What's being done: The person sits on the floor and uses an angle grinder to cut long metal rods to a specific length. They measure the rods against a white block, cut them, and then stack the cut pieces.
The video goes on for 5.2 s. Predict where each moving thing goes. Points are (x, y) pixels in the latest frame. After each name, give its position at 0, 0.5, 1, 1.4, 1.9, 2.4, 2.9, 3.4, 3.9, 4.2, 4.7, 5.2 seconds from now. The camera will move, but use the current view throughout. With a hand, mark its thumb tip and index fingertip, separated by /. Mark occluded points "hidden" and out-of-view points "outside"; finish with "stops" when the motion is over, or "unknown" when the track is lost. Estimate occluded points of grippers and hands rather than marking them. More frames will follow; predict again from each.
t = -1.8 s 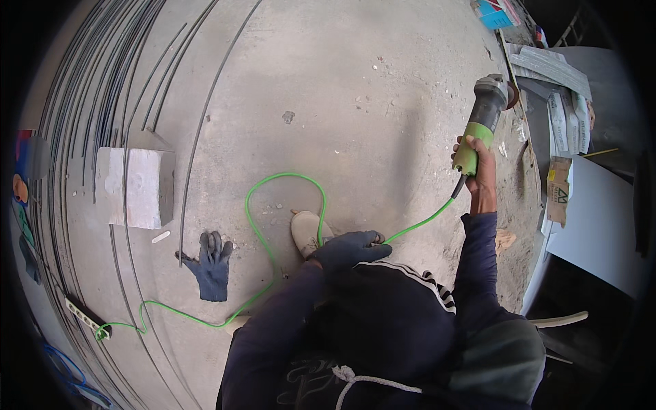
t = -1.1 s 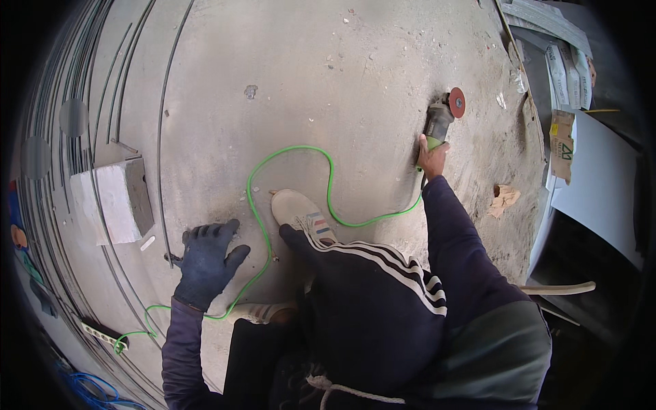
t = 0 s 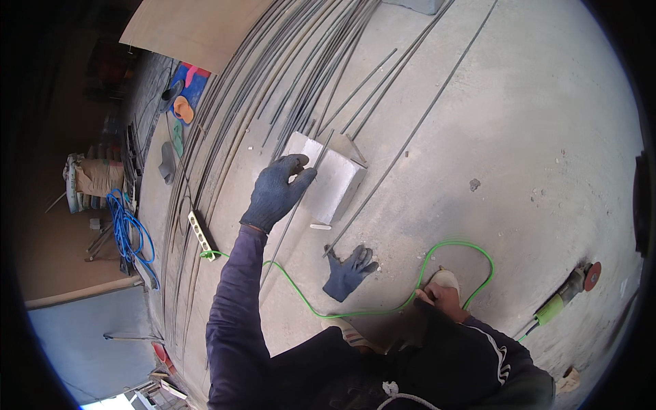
pair of short metal rods: (397, 66) (397, 66) (421, 37) (391, 78) (411, 55) (424, 46) (440, 38) (324, 32) (303, 66) hidden hidden hidden
pair of long metal rods: (272, 261) (272, 261) (272, 261) (272, 261) (272, 261) (272, 261) (272, 261) (272, 261) (272, 261) (272, 261) (272, 261) (221, 299)
left hand: (314, 174)/(305, 163) (372, 113)/(363, 106) (363, 108)/(360, 107) (362, 114)/(356, 110) (365, 115)/(359, 114) (371, 121)/(364, 117) (412, 106)/(405, 127) (298, 86)/(293, 104) (277, 111)/(272, 115) (259, 229)/(251, 221) (253, 258)/(245, 254) (253, 251)/(251, 252)
right hand: (417, 294)/(428, 296) (417, 296)/(425, 299) (418, 293)/(426, 297) (421, 293)/(430, 296) (420, 292)/(428, 294) (419, 292)/(428, 293) (422, 286)/(431, 288) (422, 285)/(430, 287) (425, 287)/(433, 290) (425, 288)/(435, 291) (395, 185)/(396, 174) (391, 176)/(390, 162)

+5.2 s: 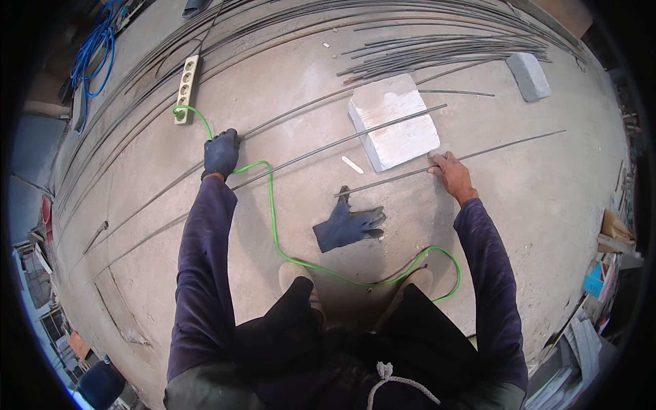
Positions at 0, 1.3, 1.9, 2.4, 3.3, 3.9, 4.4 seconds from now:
pair of long metal rods: (213, 172) (398, 177) (389, 138) (396, 127) (354, 136) (379, 126) (357, 129)
left hand: (238, 140)/(232, 139) (389, 193)/(380, 162) (265, 180)/(245, 184) (326, 149)/(308, 147) (324, 153)/(300, 154) (319, 147)/(297, 152) (315, 145)/(300, 159)
right hand: (430, 169)/(436, 158) (415, 162)/(393, 164) (482, 90)/(469, 93) (440, 95)/(429, 98) (441, 94)/(430, 98) (436, 94)/(428, 102) (429, 92)/(422, 100)

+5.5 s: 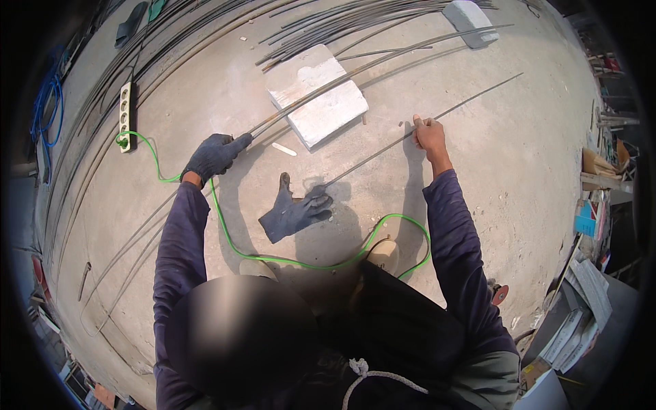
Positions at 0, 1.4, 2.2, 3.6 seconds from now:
pair of long metal rods: (269, 122) (275, 118) (275, 118) (291, 107)
single thin metal rod: (425, 124) (436, 127) (403, 88) (380, 67)
left hand: (250, 135)/(233, 159) (314, 213)/(308, 200) (252, 196)/(249, 184) (215, 182)/(210, 180)
right hand: (412, 114)/(414, 127) (423, 118)/(416, 119) (386, 78)/(379, 80) (358, 63)/(356, 72)

